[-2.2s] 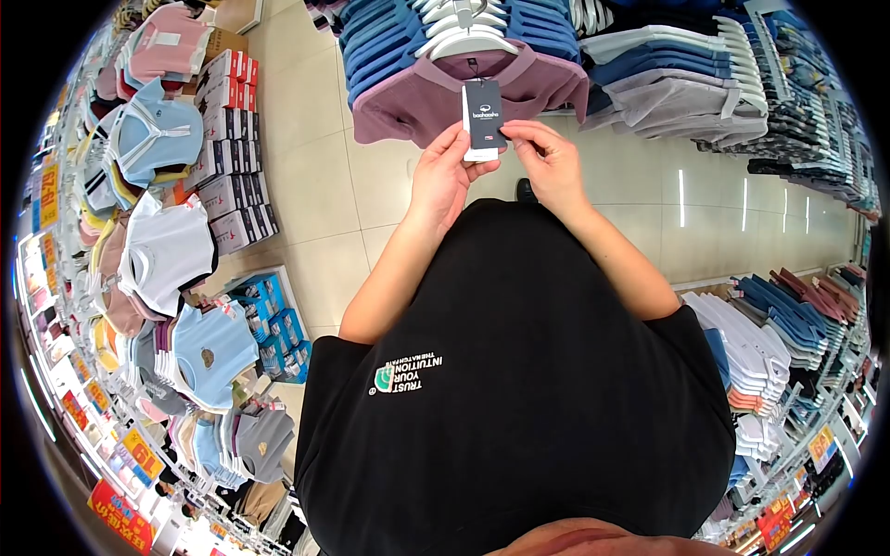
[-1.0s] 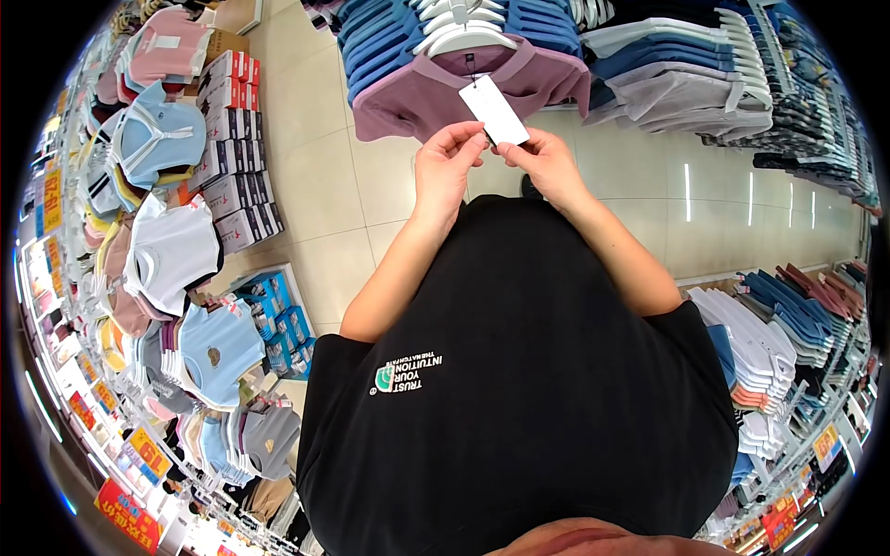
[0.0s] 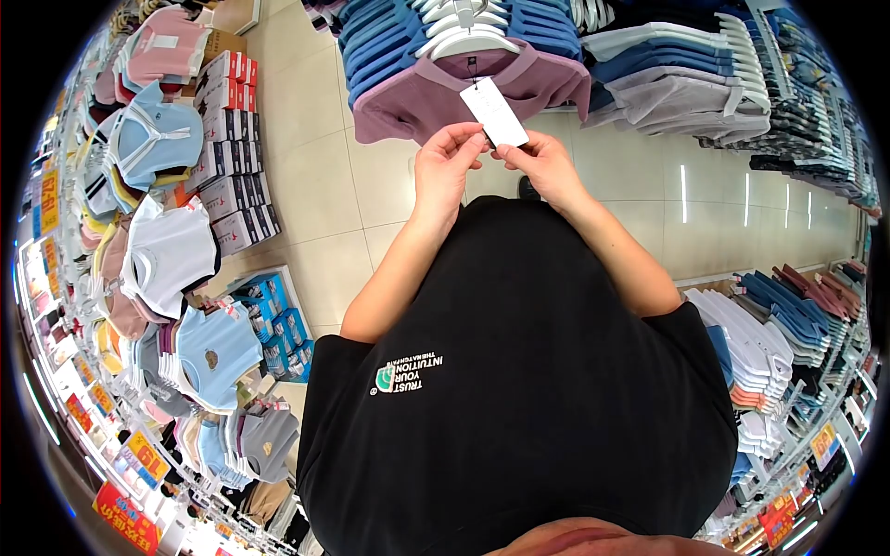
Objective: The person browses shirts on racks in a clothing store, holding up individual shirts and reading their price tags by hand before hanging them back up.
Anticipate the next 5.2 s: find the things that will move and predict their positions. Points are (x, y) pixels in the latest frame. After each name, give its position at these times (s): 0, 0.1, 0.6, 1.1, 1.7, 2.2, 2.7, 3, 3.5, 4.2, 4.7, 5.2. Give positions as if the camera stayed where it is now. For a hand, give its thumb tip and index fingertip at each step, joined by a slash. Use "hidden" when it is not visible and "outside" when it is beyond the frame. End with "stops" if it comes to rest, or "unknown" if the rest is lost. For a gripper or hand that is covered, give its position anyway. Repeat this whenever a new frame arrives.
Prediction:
mauve polo shirt on white hanger: (452, 100) (452, 100) (452, 100) (452, 100) (452, 100) (448, 96) (447, 87) (473, 100) (477, 95) (449, 105) (492, 104) (520, 96)
black and white brand tags: (494, 113) (493, 112) (495, 114) (483, 124) (487, 125) (481, 85) (485, 91) (490, 78) (477, 73) hidden hidden hidden
left hand: (480, 137)/(482, 129) (480, 137)/(482, 129) (482, 137)/(484, 129) (467, 130)/(484, 132) (476, 145)/(482, 142) (429, 162)/(436, 157) (471, 106)/(464, 90) (465, 88)/(468, 77) (462, 115)/(447, 95) (437, 210)/(427, 206) (534, 183)/(515, 168) (537, 108)/(561, 108)
right hand: (501, 148)/(493, 142) (501, 148)/(493, 141) (504, 149)/(497, 138) (508, 157)/(495, 140) (490, 122)/(488, 116) (494, 74)/(481, 64) (489, 105)/(478, 75) (500, 86)/(497, 68) (525, 86)/(525, 76) (511, 134)/(514, 122) (521, 114)/(508, 118) (579, 165)/(574, 134)

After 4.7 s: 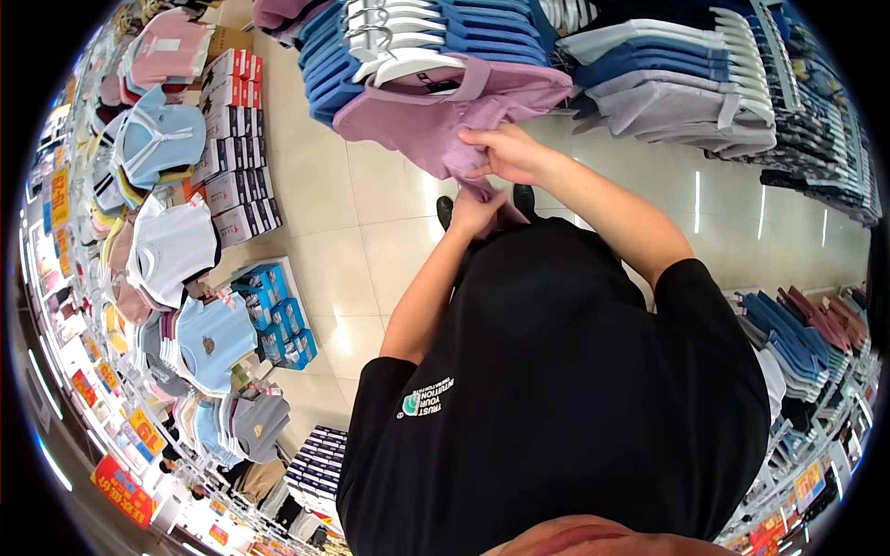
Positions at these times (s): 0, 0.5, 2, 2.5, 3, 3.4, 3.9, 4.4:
mauve polo shirt on white hanger: (448, 120) (467, 113) (463, 123) (471, 117) (469, 123) (469, 121) stops
white and orange price tag: hidden hidden hidden hidden (520, 175) (519, 184) (537, 154) (531, 179)
left hand: (499, 197)/(483, 181) (485, 125)/(515, 123) (499, 186)/(495, 189) (508, 173)/(513, 179) (470, 167)/(496, 169) (495, 172)/(500, 175) (534, 189)/(514, 150) (512, 180)/(514, 180)
right hand: (464, 134)/(457, 136) (535, 183)/(537, 148) (549, 156)/(548, 167) (523, 206)/(520, 155) (531, 173)/(517, 171) (531, 182)/(515, 185) (548, 160)/(531, 158) (541, 163)/(531, 158)

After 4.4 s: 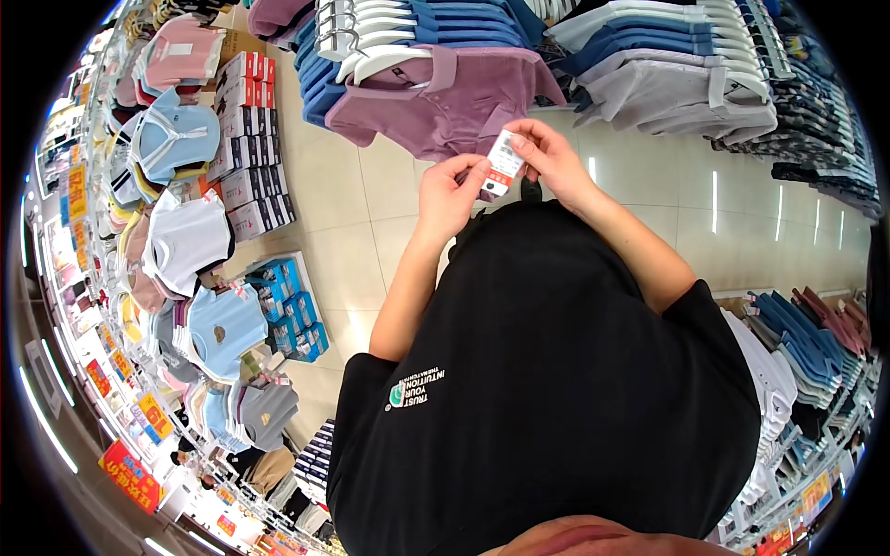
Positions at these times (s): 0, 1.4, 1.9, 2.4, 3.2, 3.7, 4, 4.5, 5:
mauve polo shirt on white hanger: (445, 106) (441, 105) (440, 102) (439, 105) (439, 103) (421, 95) (410, 94) (402, 93) (410, 99)
white and orange price tag: (503, 161) (491, 160) (489, 160) (493, 164) (491, 158) (466, 137) (441, 131) (424, 131) (442, 139)
left hand: (483, 162)/(488, 163) (474, 157)/(476, 132) (468, 154)/(474, 132) (470, 156)/(475, 141) (465, 147)/(475, 134) (440, 126)/(452, 115) (415, 114)/(431, 102) (406, 118)/(420, 107) (397, 135)/(411, 125)
right hand: (511, 144)/(504, 141) (508, 168)/(507, 154) (506, 168)/(503, 155) (506, 165)/(499, 150) (506, 154)/(495, 149) (480, 130)/(471, 131) (460, 120)/(451, 125) (438, 125)/(433, 126) (452, 134)/(449, 134)

